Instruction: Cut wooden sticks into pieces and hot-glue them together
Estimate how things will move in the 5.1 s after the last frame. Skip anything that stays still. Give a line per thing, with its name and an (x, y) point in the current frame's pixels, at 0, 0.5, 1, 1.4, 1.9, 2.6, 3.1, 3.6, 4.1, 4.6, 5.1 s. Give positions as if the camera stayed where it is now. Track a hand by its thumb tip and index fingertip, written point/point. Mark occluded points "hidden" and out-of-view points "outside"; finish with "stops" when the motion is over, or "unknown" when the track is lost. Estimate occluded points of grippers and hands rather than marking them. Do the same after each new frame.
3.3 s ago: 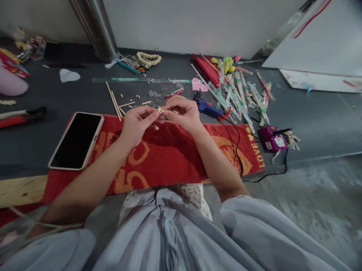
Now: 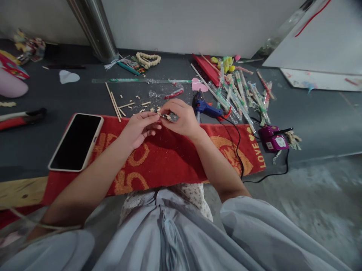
small cluster of glued wooden pieces: (159, 115) (158, 115) (159, 115) (159, 115) (158, 114) (158, 114) (159, 115) (158, 114) (161, 115) (161, 115) (149, 106)
left hand: (162, 116)/(158, 118) (160, 116)/(156, 118) (160, 117)/(157, 120) (160, 118)/(157, 119) (158, 117)/(156, 118) (159, 115)/(157, 117) (160, 116)/(156, 117) (157, 114)/(154, 117) (164, 117)/(160, 120) (163, 116)/(159, 119) (149, 105)/(149, 108)
right hand: (160, 116)/(161, 116) (160, 117)/(159, 116) (160, 118)/(159, 116) (161, 117)/(159, 117) (159, 118)/(157, 116) (159, 117)/(160, 113) (200, 109)/(200, 102) (207, 114)/(207, 102) (167, 123)/(161, 112) (179, 114)/(173, 119) (204, 110)/(197, 100)

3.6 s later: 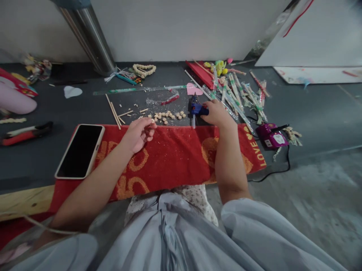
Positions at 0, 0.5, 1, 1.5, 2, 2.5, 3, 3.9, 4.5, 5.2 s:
blue hot glue gun: (199, 109) (201, 110) (201, 110) (195, 108) (198, 108) (202, 90) (185, 102) (182, 106) (183, 104) (184, 104)
small cluster of glued wooden pieces: (154, 120) (157, 121) (157, 121) (146, 114) (149, 116) stops
left hand: (154, 121)/(151, 123) (160, 123)/(157, 126) (159, 122)/(156, 125) (146, 112)/(145, 116) (148, 116)/(149, 118) (150, 115)/(148, 118) stops
right hand: (204, 117)/(203, 105) (163, 128)/(157, 118) (175, 119)/(170, 124) (199, 113)/(192, 104) (200, 114)/(203, 107) (199, 97)/(194, 99) (185, 111)/(182, 120) (183, 115)/(186, 125) (186, 113)/(187, 123) (188, 113)/(187, 123)

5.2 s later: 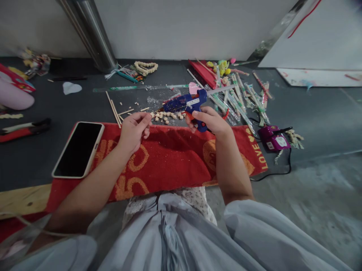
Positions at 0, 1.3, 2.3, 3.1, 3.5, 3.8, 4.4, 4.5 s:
blue hot glue gun: (188, 103) (200, 112) (204, 115) stops
small cluster of glued wooden pieces: (152, 114) (166, 134) (168, 141) (167, 140) (167, 140) (162, 124) (156, 116) (157, 117)
left hand: (153, 115)/(150, 119) (168, 135)/(163, 138) (168, 143)/(166, 144) (168, 142)/(165, 144) (169, 140)/(165, 144) (162, 125)/(161, 129) (159, 116)/(155, 119) (159, 116)/(155, 119)
right hand: (191, 113)/(190, 123) (204, 106)/(199, 103) (134, 113)/(133, 114) (140, 113)/(139, 115) (166, 119)/(161, 117) (167, 122)/(164, 118) (164, 121)/(162, 116) (163, 121)/(162, 116)

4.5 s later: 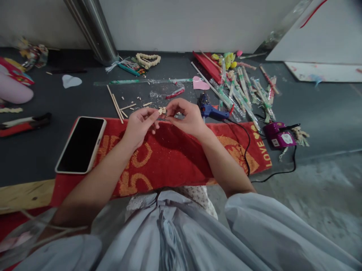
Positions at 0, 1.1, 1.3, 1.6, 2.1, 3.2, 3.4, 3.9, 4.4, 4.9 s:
small cluster of glued wooden pieces: (161, 111) (164, 114) (163, 115) (163, 115) (164, 116) (164, 118) (164, 117) (163, 115) stops
left hand: (163, 111)/(158, 114) (168, 114)/(160, 120) (167, 115)/(160, 120) (167, 115)/(160, 120) (167, 116)/(161, 121) (169, 120)/(160, 124) (169, 118)/(160, 122) (164, 115)/(158, 119) (164, 119)/(158, 120) (163, 115)/(158, 118)
right hand: (167, 117)/(166, 111) (168, 114)/(166, 110) (168, 115)/(165, 112) (168, 115)/(164, 113) (169, 114)/(167, 118) (168, 116)/(166, 121) (169, 114)/(166, 119) (164, 115)/(165, 117) (165, 115)/(166, 118) (177, 105)/(168, 104)

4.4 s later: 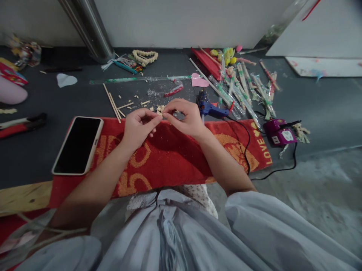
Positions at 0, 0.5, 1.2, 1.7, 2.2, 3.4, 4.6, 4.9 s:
right hand: (163, 114)/(163, 117) (175, 103)/(166, 102) (162, 114)/(161, 115) (166, 109)/(166, 112) (163, 114)/(162, 117) (166, 116)/(162, 114) (163, 120)/(163, 119) (162, 120)/(163, 120)

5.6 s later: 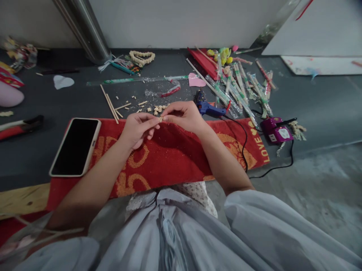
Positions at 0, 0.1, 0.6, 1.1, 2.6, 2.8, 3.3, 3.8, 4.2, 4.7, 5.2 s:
small cluster of glued wooden pieces: (161, 119) (161, 120) (160, 124) (160, 124) (156, 114) (156, 113) (159, 116) (159, 116) (160, 117) (159, 118) (161, 120)
left hand: (163, 120)/(158, 123) (163, 121)/(158, 123) (163, 126)/(158, 126) (163, 127)/(159, 127) (158, 115)/(154, 119) (156, 113)/(155, 118) (161, 118)/(158, 120) (160, 118)/(157, 119) (162, 119)/(158, 121) (163, 119)/(158, 121) (164, 121)/(159, 122)
right hand: (161, 118)/(161, 119) (161, 119)/(161, 119) (161, 123)/(162, 124) (160, 123)/(161, 125) (173, 108)/(174, 112) (172, 105)/(176, 114) (159, 120)/(159, 115) (161, 120)/(157, 117) (160, 121)/(156, 117) (195, 107)/(193, 104) unknown

